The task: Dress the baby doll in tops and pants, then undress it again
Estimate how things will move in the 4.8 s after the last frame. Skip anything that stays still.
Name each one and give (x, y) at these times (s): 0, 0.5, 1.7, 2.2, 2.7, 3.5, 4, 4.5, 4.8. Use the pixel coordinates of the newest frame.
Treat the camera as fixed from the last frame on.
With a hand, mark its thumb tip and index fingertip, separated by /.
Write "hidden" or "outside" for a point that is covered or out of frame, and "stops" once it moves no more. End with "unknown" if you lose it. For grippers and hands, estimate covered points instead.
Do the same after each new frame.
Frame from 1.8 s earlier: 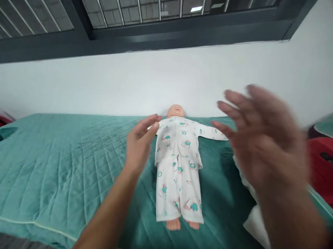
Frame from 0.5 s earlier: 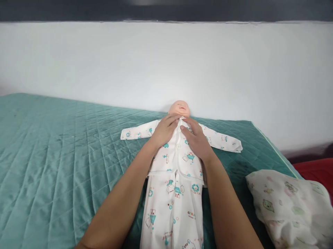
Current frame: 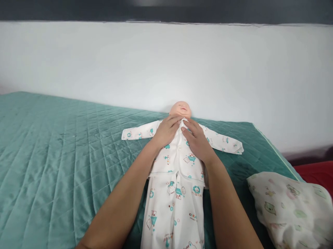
left hand: (178, 121)/(186, 118) (178, 121)/(186, 118) (180, 122)/(187, 120) (181, 122)/(188, 124) (179, 122)/(185, 114) (178, 128)/(183, 124) (182, 132)/(183, 125) (181, 132)/(184, 125) (182, 132)/(189, 129)
right hand: (183, 129)/(180, 122) (184, 128)/(183, 121) (183, 128)/(181, 118) (184, 128)/(183, 121) (185, 128)/(184, 120) (186, 143)/(188, 132) (182, 148)/(182, 134) (182, 147)/(181, 133) (183, 146)/(185, 134)

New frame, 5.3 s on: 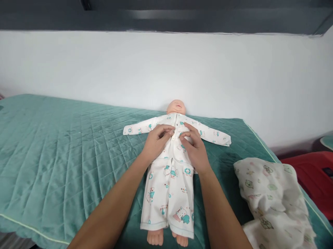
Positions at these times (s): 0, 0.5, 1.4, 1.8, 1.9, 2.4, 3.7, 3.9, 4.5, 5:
white printed baby top: (174, 138) (173, 137) (172, 137) (172, 138) (172, 137) (172, 137) (173, 137) (174, 137) (170, 128) (200, 138)
left hand: (172, 131)/(175, 128) (173, 138)/(175, 130) (171, 140)/(175, 130) (170, 140)/(175, 131) (170, 140)/(175, 131) (172, 140)/(174, 133) (175, 140)/(177, 133) (175, 139)/(176, 132) (164, 128)/(161, 126) (136, 123)/(136, 122)
right hand: (182, 137)/(180, 138) (178, 138)/(177, 139) (176, 139)/(176, 139) (175, 140)/(176, 141) (175, 140)/(175, 141) (175, 140)/(175, 141) (175, 136)/(174, 141) (180, 135)/(179, 138) (183, 134)/(188, 130) (216, 133)/(220, 129)

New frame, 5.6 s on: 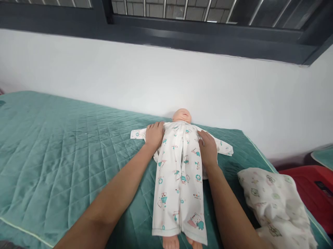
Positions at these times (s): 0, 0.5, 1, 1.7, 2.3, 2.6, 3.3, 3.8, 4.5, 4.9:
baby doll: (181, 160) (181, 160) (181, 160) (183, 159) (191, 161) (190, 161) (188, 163) (185, 164) (185, 164) (182, 169)
white printed baby top: (200, 144) (200, 147) (207, 151) (160, 152) (165, 151) (167, 151) (163, 151) (159, 149) (203, 152) (202, 158)
left hand: (162, 128)/(164, 123) (152, 126)/(158, 123) (157, 130)/(162, 124) (158, 134)/(158, 125) (154, 135)/(154, 127) (153, 135)/(152, 130) (160, 132)/(160, 126) (155, 130)/(155, 126) (202, 134)/(200, 134) (205, 140)/(204, 139)
right hand: (201, 140)/(197, 131) (201, 135)/(195, 128) (210, 136)/(205, 133) (161, 133)/(159, 130) (167, 128)/(168, 125) unknown

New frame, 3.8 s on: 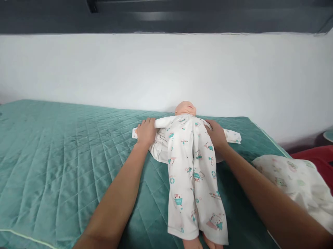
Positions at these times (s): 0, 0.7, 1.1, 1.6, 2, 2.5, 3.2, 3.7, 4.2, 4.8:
baby doll: (191, 156) (191, 156) (188, 164) (184, 164) (184, 164) (181, 157) (183, 159) (182, 149) stops
white printed baby top: (162, 145) (209, 143) (208, 150) (207, 146) (207, 147) (204, 145) (209, 148) (216, 143) stops
white printed baby pants: (194, 174) (194, 174) (194, 174) (194, 174) (194, 174) (194, 174) (194, 174) (184, 165) (185, 172) (186, 188)
left hand: (156, 126)/(155, 122) (206, 125)/(204, 125) (209, 131)/(208, 130) (203, 131)/(205, 129) (206, 131)/(208, 125) (200, 120)/(202, 118) (205, 129)/(204, 124) (181, 121)/(176, 116) (182, 127)/(181, 124) (166, 147)/(163, 147)
right hand: (204, 125)/(201, 121) (215, 127)/(212, 126) (214, 127)/(212, 128) (221, 128)/(217, 129) (221, 128)/(216, 128) (222, 126)/(219, 126) (237, 127)/(241, 119) (189, 127)/(187, 117) (183, 137)/(186, 124) (191, 138)/(189, 141)

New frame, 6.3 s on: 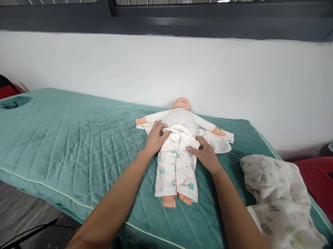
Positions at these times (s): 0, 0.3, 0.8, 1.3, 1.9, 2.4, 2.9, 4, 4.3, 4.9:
white printed baby pants: (177, 164) (178, 167) (178, 171) (177, 167) (175, 162) (176, 166) (175, 168) outside hidden hidden
left hand: (168, 131)/(168, 130) (168, 142)/(167, 142) (169, 147)/(166, 148) (168, 141)/(164, 143) (167, 139)/(165, 143) (167, 149)/(164, 152) (166, 197)/(163, 168) unknown
right hand: (186, 146)/(191, 143) (188, 145)/(195, 146) (188, 154)/(198, 161) (187, 152)/(194, 158) (189, 147)/(192, 147) (186, 161)/(194, 170) (173, 200)/(184, 169) unknown

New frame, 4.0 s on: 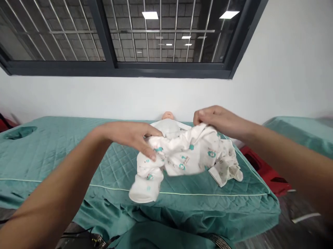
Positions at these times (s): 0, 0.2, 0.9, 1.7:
white printed baby pants: (180, 154) (193, 133) hidden hidden
left hand: (160, 157)/(159, 146) (175, 126)/(165, 130) (198, 142)/(183, 142) unknown
right hand: (193, 113)/(199, 129) (212, 74)/(221, 103) unknown

